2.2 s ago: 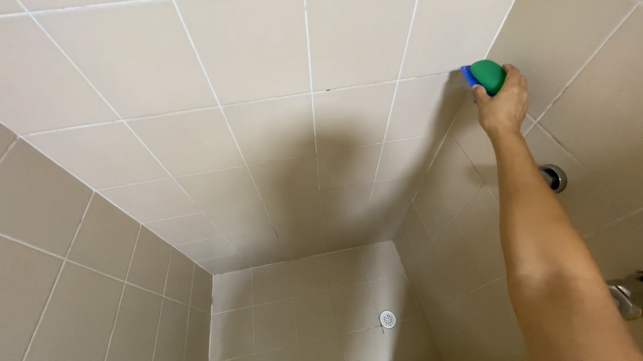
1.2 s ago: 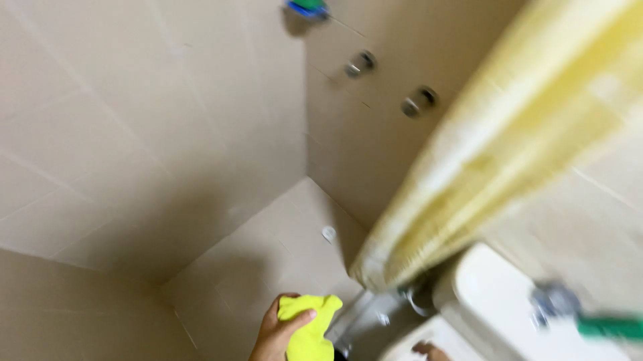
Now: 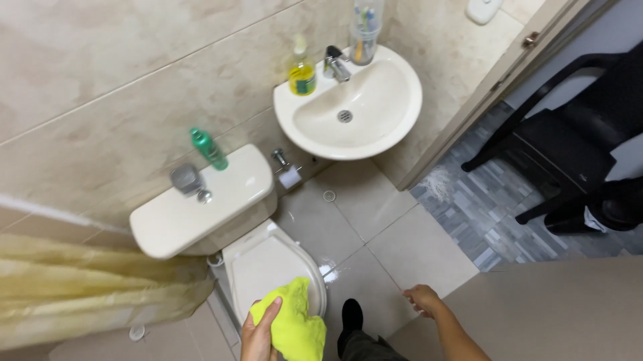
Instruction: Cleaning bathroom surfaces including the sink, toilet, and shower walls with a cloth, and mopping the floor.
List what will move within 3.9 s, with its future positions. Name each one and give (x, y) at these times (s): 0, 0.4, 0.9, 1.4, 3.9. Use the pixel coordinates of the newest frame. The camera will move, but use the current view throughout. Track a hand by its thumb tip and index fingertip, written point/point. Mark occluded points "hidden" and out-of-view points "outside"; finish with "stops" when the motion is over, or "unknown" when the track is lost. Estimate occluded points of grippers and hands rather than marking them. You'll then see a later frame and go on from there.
yellow cleaning cloth: (292, 320) (412, 217) (512, 203) (584, 141) (541, 181)
small dark swing-lid trash bin: (606, 209) (606, 209) (606, 209) (606, 209) (555, 209)
left hand: (279, 298)/(278, 301) (411, 197)/(403, 199) (526, 191)/(514, 183) (594, 137)/(582, 131) (540, 178)/(531, 175)
right hand: (403, 291)/(407, 297) (465, 263)/(463, 266) (508, 282)/(503, 286) (577, 225)/(569, 228) (532, 244)/(530, 245)

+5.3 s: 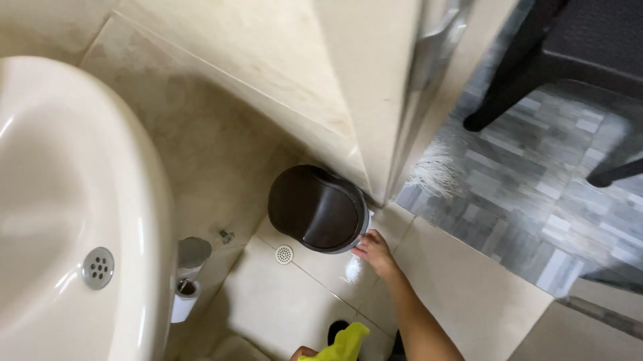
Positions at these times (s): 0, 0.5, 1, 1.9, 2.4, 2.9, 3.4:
small dark swing-lid trash bin: (318, 209) (289, 199) (302, 199) (302, 199) hidden hidden hidden
right hand: (360, 235)/(363, 234) (333, 219)/(335, 219) (427, 312)/(427, 307) unknown

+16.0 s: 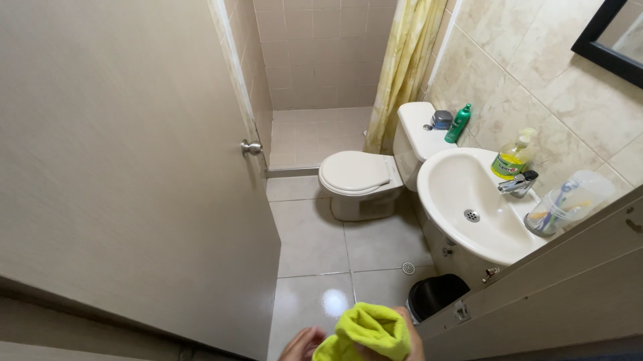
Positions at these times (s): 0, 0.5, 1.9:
yellow cleaning cloth: (366, 334) (330, 335) (304, 320)
left hand: (315, 326)/(324, 339) (330, 306)/(354, 302) (306, 299)/(318, 312)
right hand: (354, 336)/(367, 314) (331, 332)/(339, 322) (311, 331)/(313, 310)

